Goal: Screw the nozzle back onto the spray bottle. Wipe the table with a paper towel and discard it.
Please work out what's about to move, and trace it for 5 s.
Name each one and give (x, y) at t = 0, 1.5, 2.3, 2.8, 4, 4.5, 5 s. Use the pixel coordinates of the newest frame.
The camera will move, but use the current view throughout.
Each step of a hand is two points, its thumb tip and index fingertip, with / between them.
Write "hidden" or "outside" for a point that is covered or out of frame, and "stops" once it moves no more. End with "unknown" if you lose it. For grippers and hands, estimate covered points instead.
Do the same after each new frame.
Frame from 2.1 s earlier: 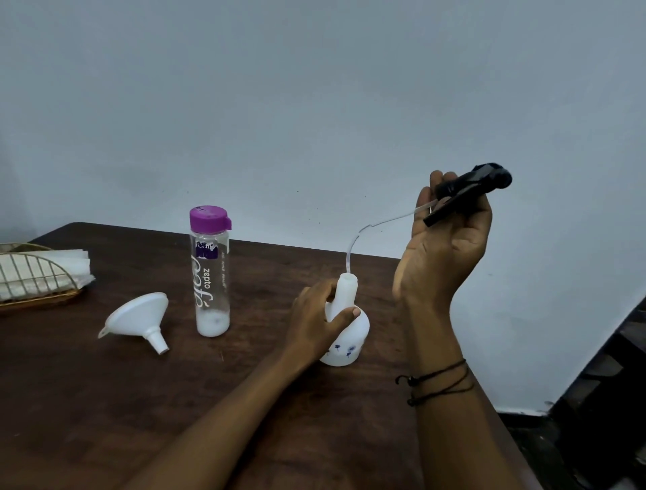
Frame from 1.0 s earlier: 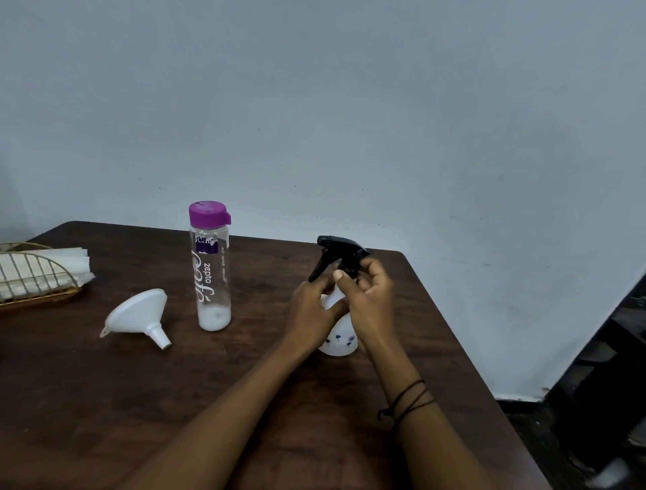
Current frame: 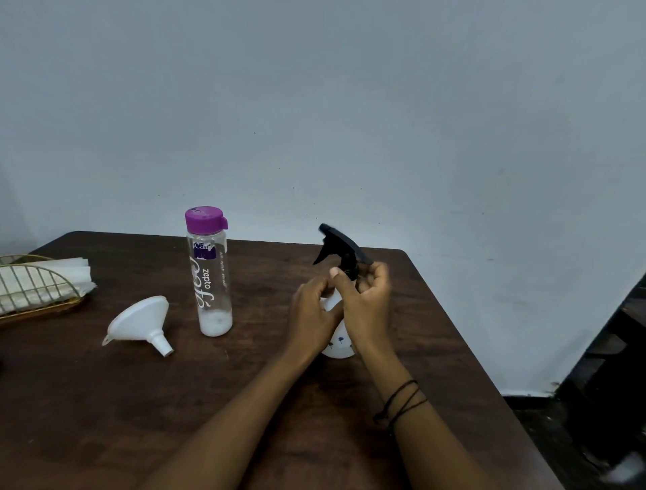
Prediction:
black trigger spray nozzle: (342, 248) (343, 248) (346, 250) (373, 249) (385, 274) (405, 229) (397, 231)
white plastic spray bottle: (340, 328) (345, 329) (344, 340) (371, 340) (436, 361) (383, 294) (383, 294)
left hand: (347, 290)/(343, 294) (345, 289)/(345, 297) (347, 295)/(347, 298) (301, 283)/(316, 285) (288, 281)/(302, 281) (300, 288)/(311, 289) (309, 286)/(320, 285)
right hand: (335, 269)/(352, 263) (333, 270)/(330, 265) (336, 267)/(334, 277) (345, 267)/(348, 263) (366, 302)/(375, 296) (379, 235)/(385, 236) (391, 260)/(412, 250)

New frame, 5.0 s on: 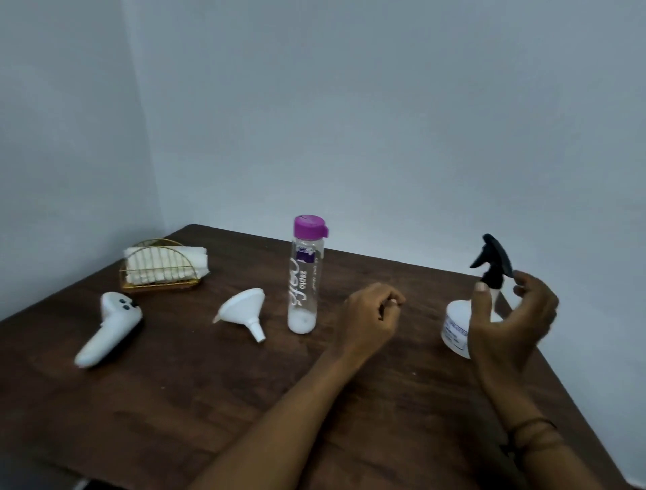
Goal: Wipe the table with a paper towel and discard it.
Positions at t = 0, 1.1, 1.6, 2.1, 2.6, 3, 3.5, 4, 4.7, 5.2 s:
white paper towel: hidden hidden (181, 257) (176, 246) (182, 209) (242, 229) (385, 372) (385, 355) (411, 363) (374, 357)
left hand: (389, 299)/(399, 300) (121, 241)/(125, 236) (148, 250)/(149, 240) (149, 252)/(149, 241) (172, 245)/(156, 215) (210, 239)/(217, 237) (365, 342)/(367, 326) (363, 320)/(363, 311) (374, 325)/(372, 319) (368, 321)/(367, 320)
right hand: (480, 285)/(506, 278) (194, 252)/(192, 248) (195, 263)/(197, 254) (205, 242)/(201, 241) (210, 206)/(210, 205) (289, 255)/(290, 257) (421, 392)/(422, 373) (400, 394)/(377, 376) (405, 364)/(417, 354) (380, 378)/(378, 367)

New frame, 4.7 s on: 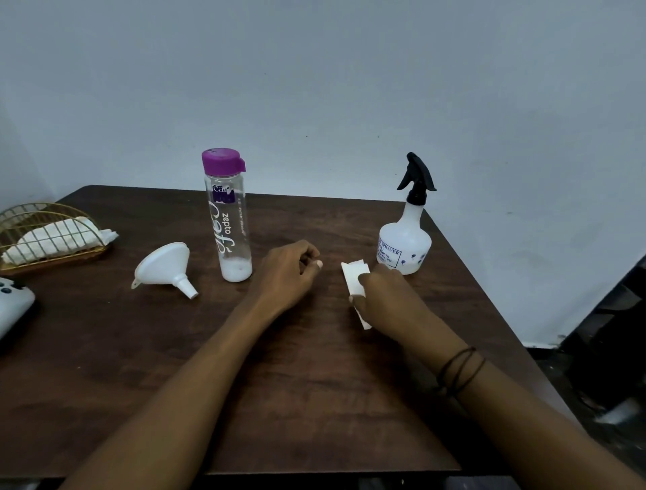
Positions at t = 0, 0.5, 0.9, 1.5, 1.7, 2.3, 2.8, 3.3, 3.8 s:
white paper towel: (358, 289) (322, 290) (334, 280) (298, 310) (326, 282) (316, 326) (427, 287) (585, 302) (521, 387)
left hand: (319, 259)/(317, 254) (312, 256)/(312, 256) (312, 259)/(313, 261) (308, 258)/(311, 259) (308, 259)/(310, 260) (337, 262)/(340, 265) (407, 268)/(412, 269) (508, 290)/(511, 282) (557, 316)/(549, 305)
right hand: (353, 290)/(363, 280) (329, 307)/(328, 298) (343, 304)/(334, 298) (325, 342)/(306, 329) (345, 304)/(336, 294) (355, 329)/(323, 323) (445, 293)/(444, 274) (632, 302)/(630, 306) (537, 385)/(532, 387)

